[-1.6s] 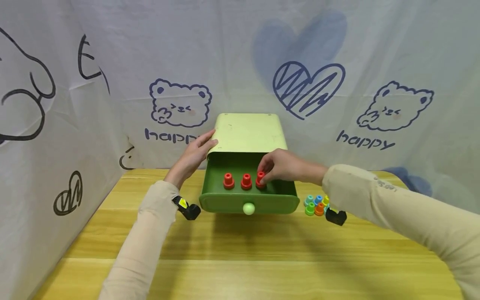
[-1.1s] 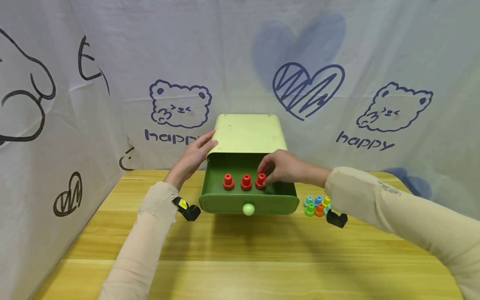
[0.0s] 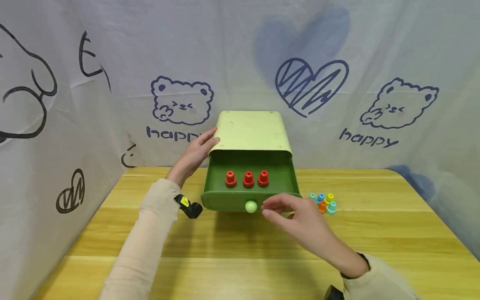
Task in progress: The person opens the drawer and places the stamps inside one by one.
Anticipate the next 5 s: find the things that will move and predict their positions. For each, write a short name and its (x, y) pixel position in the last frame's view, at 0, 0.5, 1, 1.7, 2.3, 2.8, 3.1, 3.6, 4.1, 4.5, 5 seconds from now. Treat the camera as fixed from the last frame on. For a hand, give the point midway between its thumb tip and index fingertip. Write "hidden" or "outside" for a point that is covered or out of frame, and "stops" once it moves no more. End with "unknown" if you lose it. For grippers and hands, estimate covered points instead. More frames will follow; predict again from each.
green drawer with round knob: (251, 198) (251, 198) (251, 196) (252, 180) (252, 168) (251, 162) stops
right hand: (260, 207) (248, 212) (245, 208) (247, 192) (246, 178) (246, 172) (247, 168) (247, 167) (248, 167) (249, 168) (247, 185)

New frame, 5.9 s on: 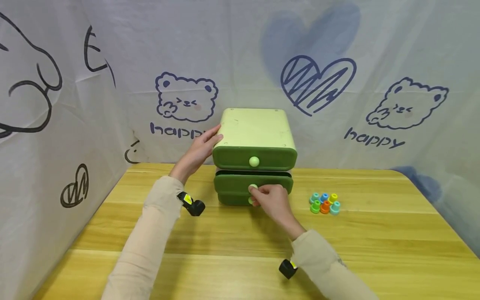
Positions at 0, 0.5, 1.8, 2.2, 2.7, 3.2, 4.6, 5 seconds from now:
green drawer with round knob: (253, 182) (254, 186) (253, 206) (254, 211) (253, 215) stops
right hand: (249, 191) (249, 196) (248, 216) (248, 221) (247, 227) (253, 234) (332, 196) (329, 201)

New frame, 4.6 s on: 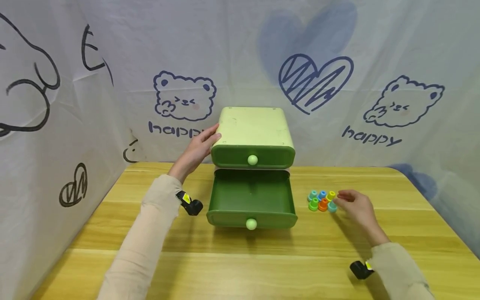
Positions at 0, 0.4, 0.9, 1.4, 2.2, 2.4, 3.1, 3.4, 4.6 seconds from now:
turquoise stamp: (332, 207) (333, 206) (334, 206) (333, 197) (303, 188) (298, 186) (266, 182) (248, 183) (237, 196)
right hand: (330, 193) (327, 199) (327, 201) (326, 192) (296, 185) (292, 183) (262, 181) (245, 182) (234, 194)

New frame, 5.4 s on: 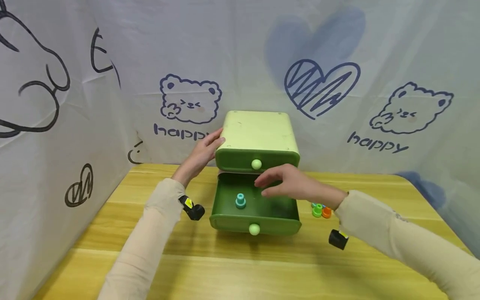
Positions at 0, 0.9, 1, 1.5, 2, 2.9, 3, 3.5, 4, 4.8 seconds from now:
orange stamp: (326, 212) (326, 212) (326, 212) (326, 212) (327, 211) (329, 212) (331, 211) (330, 202) (313, 194) (288, 191)
right hand: (257, 187) (321, 180) (323, 183) (324, 196) (323, 202) (322, 205) (325, 204) (322, 196) (307, 189) (283, 188)

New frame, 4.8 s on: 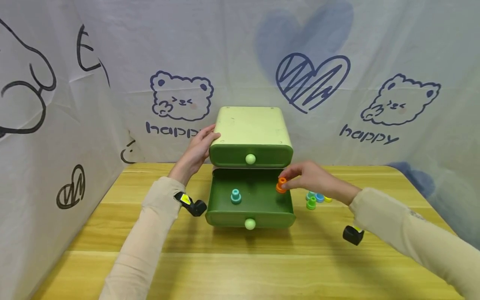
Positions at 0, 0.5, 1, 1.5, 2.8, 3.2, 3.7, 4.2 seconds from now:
orange stamp: (281, 186) (267, 188) (254, 193) (250, 194) stops
right hand: (277, 183) (262, 184) (250, 189) (247, 190) (272, 177) (292, 182) (305, 190) (306, 194)

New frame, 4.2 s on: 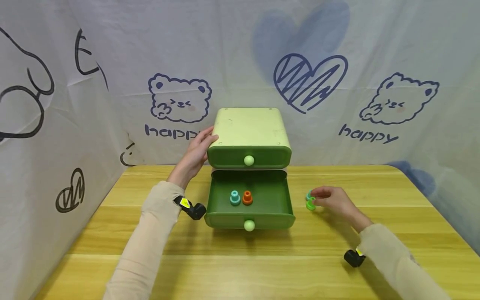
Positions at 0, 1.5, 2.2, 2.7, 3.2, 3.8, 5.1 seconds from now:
green stamp: (311, 204) (308, 199) (304, 189) (300, 184) (288, 183) (272, 190) (259, 197)
right hand: (306, 195) (302, 195) (298, 186) (295, 181) (283, 180) (268, 187) (256, 194)

